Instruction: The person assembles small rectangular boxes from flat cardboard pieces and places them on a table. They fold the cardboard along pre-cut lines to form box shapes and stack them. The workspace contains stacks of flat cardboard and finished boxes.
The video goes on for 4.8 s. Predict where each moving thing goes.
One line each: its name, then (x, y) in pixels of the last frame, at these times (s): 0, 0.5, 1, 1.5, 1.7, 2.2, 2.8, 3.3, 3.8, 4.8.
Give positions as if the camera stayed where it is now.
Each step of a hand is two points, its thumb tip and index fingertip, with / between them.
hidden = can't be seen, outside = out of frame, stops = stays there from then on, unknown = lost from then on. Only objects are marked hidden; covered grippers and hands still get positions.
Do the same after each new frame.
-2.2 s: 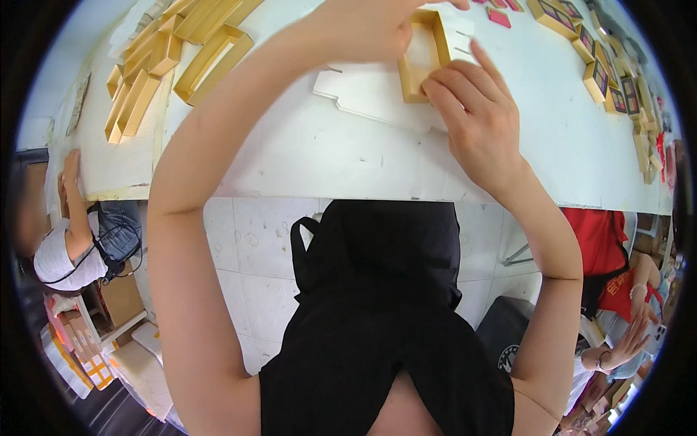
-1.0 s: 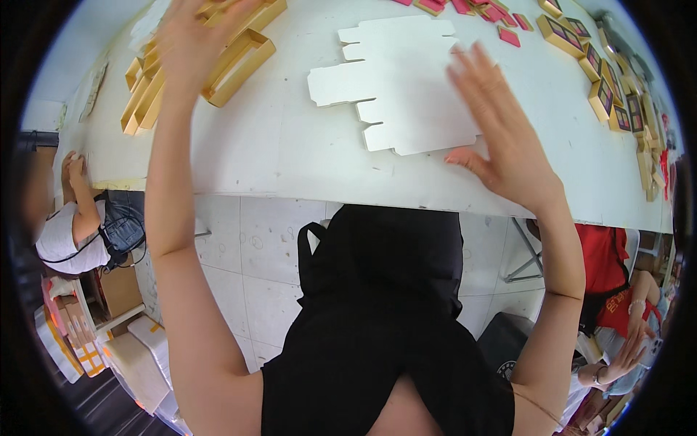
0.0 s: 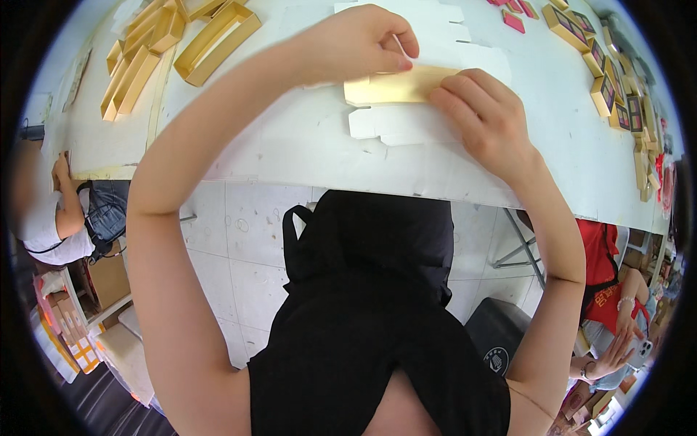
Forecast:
gold and white folding cardboard box: (405, 72) (404, 69) (424, 64) (423, 98) (419, 98) (415, 90) (416, 129) (408, 130) (416, 99) (414, 69)
left hand: (405, 60)/(403, 57) (396, 83)/(393, 75) outside (449, 72)/(431, 66) (436, 81)/(424, 69) (439, 77)/(425, 74) (374, 63)/(385, 61) (357, 173)/(374, 154) (398, 142)/(395, 137) (406, 97)/(408, 83)
right hand: (442, 107)/(440, 93) (437, 85)/(430, 72) (451, 37)/(438, 31) (450, 136)/(445, 118) (442, 134)/(442, 112) (437, 114)/(429, 97) (514, 142)/(468, 148) (445, 174)/(445, 163) (433, 151)/(442, 135) (445, 120)/(437, 82)

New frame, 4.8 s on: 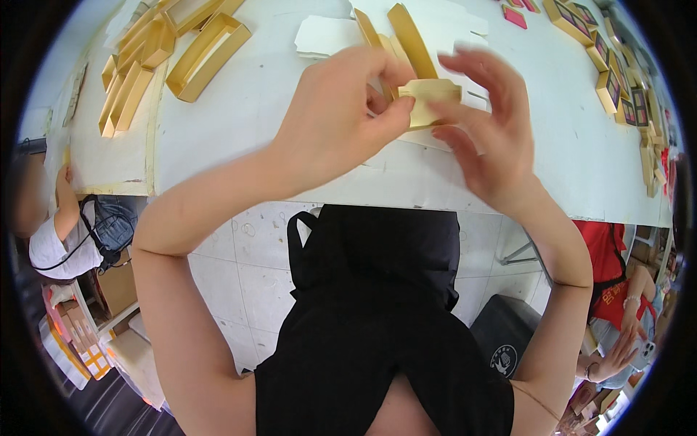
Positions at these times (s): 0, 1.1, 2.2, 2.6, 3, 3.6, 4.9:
gold and white folding cardboard box: (408, 74) (430, 122) (447, 99) (455, 70) (454, 59) (421, 47) (165, 0)
left hand: (402, 104)/(404, 88) (373, 162)/(388, 137) (383, 155)/(425, 126) (443, 114)/(431, 98) (450, 78)/(445, 37) (420, 24)/(435, 20) (183, 3)/outside
right hand: (443, 126)/(433, 88) (466, 131)/(455, 120) (453, 145)/(452, 135) (481, 132)/(456, 94) (457, 118)/(460, 99) (392, 107)/(404, 105) (445, 124)/(430, 85)

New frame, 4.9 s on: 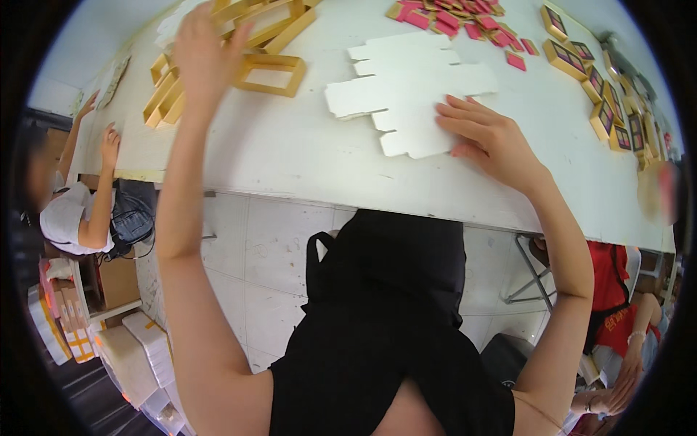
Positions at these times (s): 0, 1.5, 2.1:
left hand: (246, 22)/(210, 2) (411, 80)/(403, 66) (453, 106)/(435, 96)
right hand: (455, 153)/(443, 120) (431, 73)/(428, 76) (465, 183)/(467, 164)

